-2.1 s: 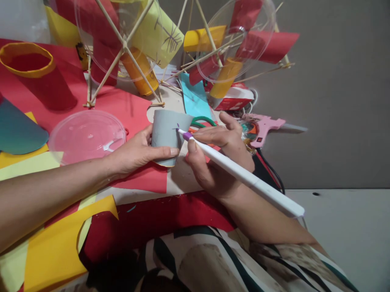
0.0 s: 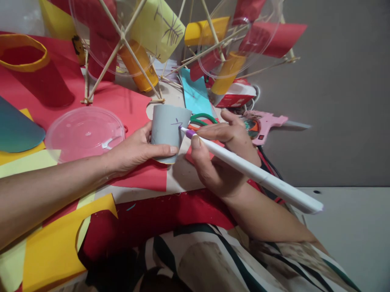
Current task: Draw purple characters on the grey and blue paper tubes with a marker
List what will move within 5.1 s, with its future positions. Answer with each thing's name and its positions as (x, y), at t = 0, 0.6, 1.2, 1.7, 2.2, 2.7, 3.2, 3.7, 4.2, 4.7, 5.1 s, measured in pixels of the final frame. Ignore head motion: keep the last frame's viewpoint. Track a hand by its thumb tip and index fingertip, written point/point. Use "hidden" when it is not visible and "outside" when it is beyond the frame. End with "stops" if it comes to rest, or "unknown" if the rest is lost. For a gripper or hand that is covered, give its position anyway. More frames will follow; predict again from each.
white marker with purple tip: (251, 170) (244, 174) (235, 178) (262, 176) (247, 170) (249, 170) (259, 177) (264, 179) (277, 162) (271, 165) (261, 164)
left hand: (186, 155)/(181, 127) (183, 158)/(178, 129) (178, 161)/(177, 130) (184, 155)/(177, 128) (184, 156)/(180, 127) (181, 157)/(180, 129) (179, 157)/(177, 129) (181, 156)/(177, 130) (175, 154)/(174, 135) (179, 159)/(182, 130) (182, 161)/(181, 130)
right hand: (192, 139)/(191, 140) (185, 143)/(188, 146) (177, 148)/(179, 150) (192, 145)/(195, 144) (190, 140)/(189, 143) (189, 142)/(189, 145) (188, 148)/(189, 155) (186, 151)/(190, 162) (214, 136)/(214, 127) (207, 134)/(208, 135) (203, 135)/(200, 133)

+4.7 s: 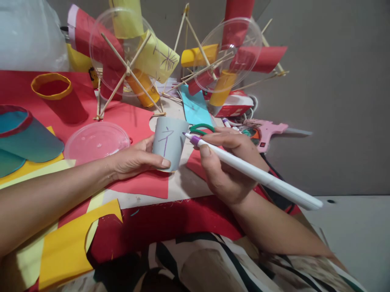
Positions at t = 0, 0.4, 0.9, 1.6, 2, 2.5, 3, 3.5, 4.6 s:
white marker with purple tip: (253, 171) (244, 170) (241, 169) (247, 170) (249, 169) (253, 169) (266, 183) (242, 181) (249, 178)
left hand: (176, 167)/(182, 141) (179, 168)/(180, 141) (177, 167)/(180, 142) (175, 168)/(178, 146) (174, 167)/(176, 145) (172, 166)/(176, 148) (169, 164)/(173, 150) (172, 167)/(178, 144) (170, 166)/(178, 146)
right hand: (199, 145)/(199, 146) (196, 145)/(192, 144) (193, 145)/(189, 146) (196, 146)/(195, 147) (199, 145)/(196, 147) (200, 145)/(196, 146) (206, 153)/(205, 149) (192, 152)/(190, 153) (193, 151)/(191, 150)

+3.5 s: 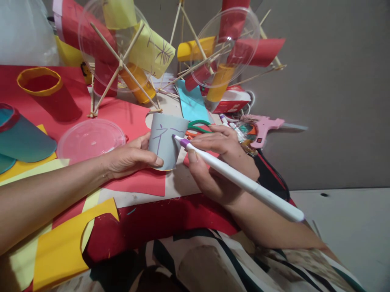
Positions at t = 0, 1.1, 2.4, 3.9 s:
right hand: (188, 149)/(186, 150) (189, 148)/(187, 147) (183, 156)/(181, 155) (183, 156)/(180, 155)

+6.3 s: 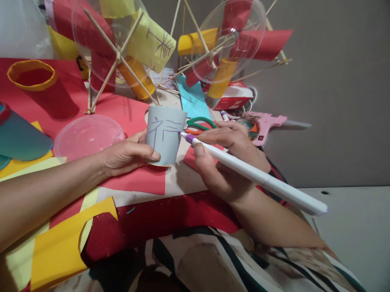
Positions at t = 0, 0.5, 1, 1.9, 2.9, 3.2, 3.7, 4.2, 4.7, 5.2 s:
white marker with purple tip: (253, 173) (253, 173) (254, 179) (230, 185) (252, 172) (252, 173) (253, 180) (241, 185) (239, 181) (253, 176)
right hand: (192, 145)/(193, 144) (193, 146)/(191, 146) (189, 152)/(192, 155) (180, 157)/(177, 162) (191, 147)/(193, 145) (190, 149)/(192, 147) (188, 154)/(188, 159) (182, 157)/(179, 159) (183, 154)/(180, 157) (190, 150)/(192, 153)

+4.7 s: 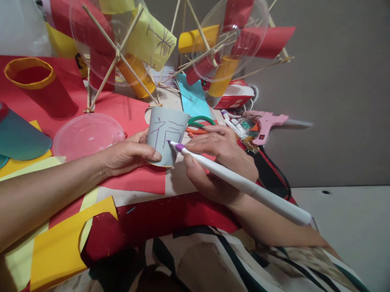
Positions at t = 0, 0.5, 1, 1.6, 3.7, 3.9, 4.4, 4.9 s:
grey paper tube: (166, 136) (165, 134) (166, 136) (165, 135) (164, 134) (168, 140) (178, 137) (179, 128)
white marker with purple tip: (240, 181) (255, 176) (246, 178) (248, 183) hidden (247, 136) (240, 130) (242, 132)
left hand: (166, 161)/(172, 144) (163, 157)/(172, 141) (164, 160)/(172, 142) (163, 158)/(174, 139) (160, 156)/(170, 139) (160, 162)/(174, 141) (161, 158)/(173, 136) (165, 153)/(169, 131)
right hand: (184, 153)/(180, 156) (191, 149)/(192, 153) (189, 149)/(189, 150) (186, 155)/(186, 160) unknown

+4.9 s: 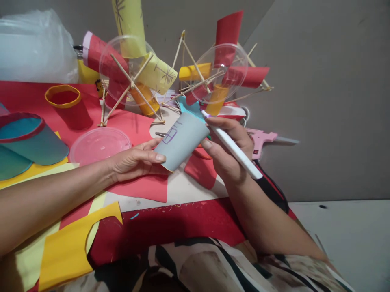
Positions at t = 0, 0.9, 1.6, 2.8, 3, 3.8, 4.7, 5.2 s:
grey paper tube: (182, 141) (179, 150) (170, 134) (173, 145) (173, 142) (173, 147) stops
white marker with purple tip: (233, 146) (232, 156) (281, 191) (256, 182) (247, 183) (236, 182) (233, 181) (238, 189)
left hand: (169, 161)/(173, 144) (179, 179)/(184, 163) (156, 161)/(173, 149) (181, 173)/(173, 152) (182, 169)/(173, 154) (181, 174)/(175, 149) stops
right hand: (200, 144)/(206, 122) (199, 147)/(201, 131) (228, 166)/(235, 133) (203, 161)/(208, 155) (198, 157)/(200, 157) (190, 156)/(192, 155) (191, 155)/(190, 156) (190, 160)/(192, 161)

